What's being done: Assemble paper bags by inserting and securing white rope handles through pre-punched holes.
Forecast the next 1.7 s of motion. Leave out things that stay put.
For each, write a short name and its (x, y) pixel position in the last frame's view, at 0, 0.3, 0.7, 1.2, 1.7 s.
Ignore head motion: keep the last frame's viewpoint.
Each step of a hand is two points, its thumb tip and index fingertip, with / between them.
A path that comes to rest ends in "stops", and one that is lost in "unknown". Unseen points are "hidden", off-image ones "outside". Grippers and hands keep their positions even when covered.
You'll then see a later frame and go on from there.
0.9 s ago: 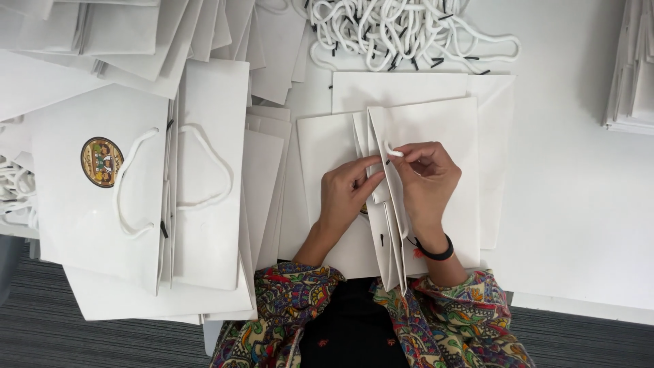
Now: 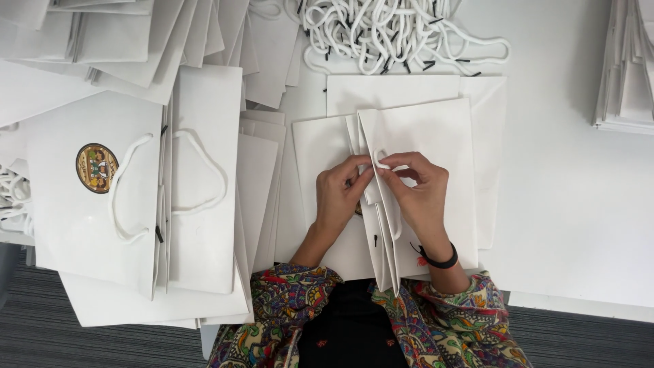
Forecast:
white paper bag with round logo: (383, 194) (383, 194) (379, 191) (380, 192) (382, 175)
white rope handle with black tips: (390, 186) (394, 181) (395, 183) (396, 161) hidden
left hand: (372, 169)/(372, 160) (370, 168)/(368, 164) (363, 166)/(360, 163) (358, 165)/(352, 161) (365, 212)/(341, 188)
right hand: (381, 168)/(385, 159) (394, 164)/(397, 157) (402, 174)/(403, 168) (392, 190)/(403, 164) (441, 192)/(431, 182)

